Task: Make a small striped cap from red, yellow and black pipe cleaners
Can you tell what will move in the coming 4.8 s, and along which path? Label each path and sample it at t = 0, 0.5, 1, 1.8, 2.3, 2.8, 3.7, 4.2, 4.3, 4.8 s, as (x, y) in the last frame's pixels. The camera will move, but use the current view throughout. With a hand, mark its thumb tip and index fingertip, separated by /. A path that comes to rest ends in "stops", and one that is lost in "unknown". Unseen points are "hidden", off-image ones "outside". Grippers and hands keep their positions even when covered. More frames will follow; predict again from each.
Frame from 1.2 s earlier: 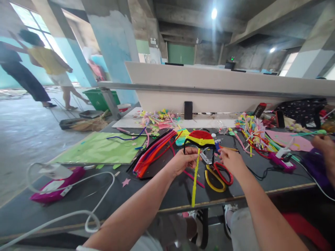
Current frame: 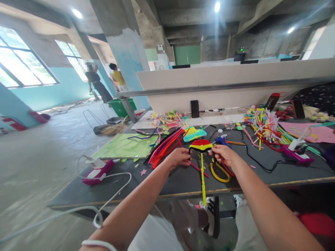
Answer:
red, yellow and black pipe cleaner cap: (200, 146) (199, 151) (199, 151) (199, 151) (199, 151) (200, 148) (203, 141) (227, 125) (230, 125) (204, 138)
long black pipe cleaner: hidden hidden hidden (152, 149) (178, 105) (237, 141) (211, 157) (226, 141) (227, 141) (211, 155)
left hand: (193, 157)/(193, 154) (170, 147)/(171, 146) unknown
right hand: (211, 149)/(212, 150) (215, 150)/(213, 151) (220, 150)/(217, 150) (220, 149)/(217, 150) (214, 148)/(212, 147) (237, 132)/(229, 141) (212, 146)/(210, 149) (232, 135)/(229, 135) (234, 134)/(232, 135) (214, 143)/(213, 147)

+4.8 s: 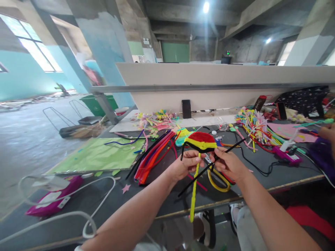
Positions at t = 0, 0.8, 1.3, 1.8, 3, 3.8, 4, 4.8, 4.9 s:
red, yellow and black pipe cleaner cap: (200, 142) (190, 138) (195, 143) (193, 140) (202, 136) (201, 136) (200, 137) (209, 134) (211, 133)
long black pipe cleaner: (212, 164) (236, 146) (222, 153) (221, 163) (227, 155) (227, 163) (229, 159) (211, 151) (213, 150)
left hand: (201, 159)/(203, 158) (193, 150)/(197, 148) (197, 154)/(198, 156) (195, 155)/(194, 155) (192, 153)/(195, 150) (196, 154)/(198, 152) (197, 157)/(200, 155) (185, 146)/(184, 144) (189, 150)/(188, 151)
right hand: (215, 149)/(213, 154) (242, 137)/(233, 144) (221, 144)/(217, 152) unknown

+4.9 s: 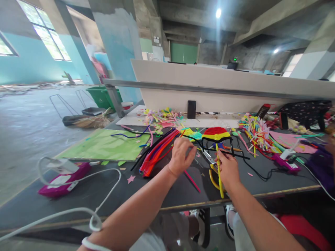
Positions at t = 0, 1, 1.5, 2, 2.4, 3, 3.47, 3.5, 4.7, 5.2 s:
red, yellow and black pipe cleaner cap: (216, 135) (194, 134) (208, 147) (211, 146) (213, 145) (213, 149) (206, 149) (205, 149) (210, 157) (209, 155)
long black pipe cleaner: (217, 151) (198, 147) (196, 152) (197, 146) (222, 142) (216, 147) (197, 161) (196, 162) (214, 156) (214, 153)
left hand: (195, 149)/(193, 149) (197, 147)/(198, 146) (210, 160)/(207, 162) unknown
right hand: (218, 150)/(218, 151) (217, 154)/(215, 148) (199, 151)/(195, 144) (198, 145)/(197, 146) (229, 136)/(229, 136) (218, 140)/(216, 146) (194, 160)/(197, 168) (192, 162)/(196, 170) (220, 145)/(218, 146) (220, 142)/(217, 142)

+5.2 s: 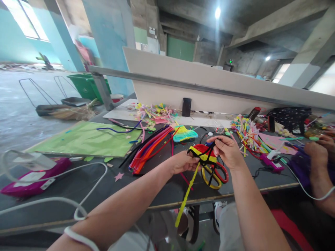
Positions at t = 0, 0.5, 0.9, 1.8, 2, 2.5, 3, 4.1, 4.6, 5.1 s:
red, yellow and black pipe cleaner cap: (203, 153) (202, 153) (203, 156) (202, 150) (193, 139) (194, 141) (195, 141) (191, 148) stops
long black pipe cleaner: (208, 151) (207, 151) (208, 155) (204, 152) (195, 146) (193, 146) (195, 146) (192, 152) (191, 152) (191, 145)
left hand: (201, 161)/(203, 158) (200, 162)/(202, 159) (201, 164)/(203, 161) (200, 159)/(198, 158) (195, 148)/(191, 150) (196, 149)/(194, 151) (192, 148)/(187, 138) (185, 155)/(189, 153) (187, 156)/(186, 154) (191, 154)/(189, 155)
right hand: (215, 141)/(212, 141) (214, 138)/(211, 139) (210, 140)/(207, 143) (214, 138)/(217, 125) (213, 141)/(213, 137) (199, 148)/(199, 149) (200, 148)/(200, 150) (194, 154)/(195, 155) stops

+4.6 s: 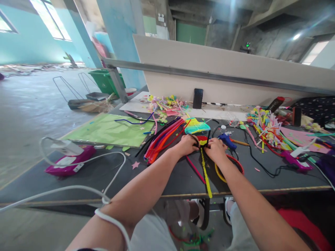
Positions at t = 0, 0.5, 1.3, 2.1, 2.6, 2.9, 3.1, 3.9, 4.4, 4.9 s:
red, yellow and black pipe cleaner cap: (202, 140) (203, 140) (204, 141) (204, 142) (205, 143) (204, 142) (204, 142) (210, 128) (216, 128) (216, 130)
long black pipe cleaner: (203, 145) (204, 138) (207, 138) (207, 147) (207, 150) (208, 140) (209, 141) (227, 139) (233, 145) (229, 138)
left hand: (199, 149)/(198, 147) (204, 147)/(201, 148) (201, 145)/(203, 144) (200, 145)/(205, 146) (201, 148)/(205, 151) (202, 146)/(204, 146) (202, 141)/(203, 139) (211, 142)/(210, 143) (213, 144)/(212, 144) (214, 145)/(212, 146)
right hand: (206, 147)/(207, 149) (206, 146)/(205, 147) (203, 147)/(204, 147) (203, 146)/(204, 147) (204, 148)/(204, 148) (204, 146)/(203, 147) (204, 145)/(203, 144) (214, 138)/(214, 138) (220, 141)/(218, 139) (220, 140)/(219, 139)

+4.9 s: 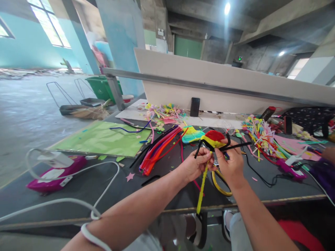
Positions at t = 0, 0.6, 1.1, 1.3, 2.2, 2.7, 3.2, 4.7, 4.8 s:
red, yellow and black pipe cleaner cap: (214, 140) (212, 140) (207, 137) (208, 138) (211, 141) (208, 139) (212, 142) (200, 146) (199, 145)
long black pipe cleaner: (226, 148) (224, 147) (218, 140) (218, 141) (218, 146) (199, 140) (219, 143) (194, 135) (192, 135)
left hand: (212, 155)/(210, 156) (210, 151)/(208, 155) (206, 148)/(205, 151) (207, 149)/(205, 152) (209, 153)/(207, 156) (206, 152)/(204, 153) (209, 153)/(207, 156) (195, 141)/(193, 146) (194, 140)/(193, 145)
right hand: (217, 150)/(216, 149) (216, 149)/(214, 147) (212, 147)/(213, 149) (212, 148)/(212, 150) (211, 151)/(212, 151) (209, 150)/(210, 152) (215, 152)/(211, 152) (202, 154)/(201, 157) (202, 155)/(201, 157)

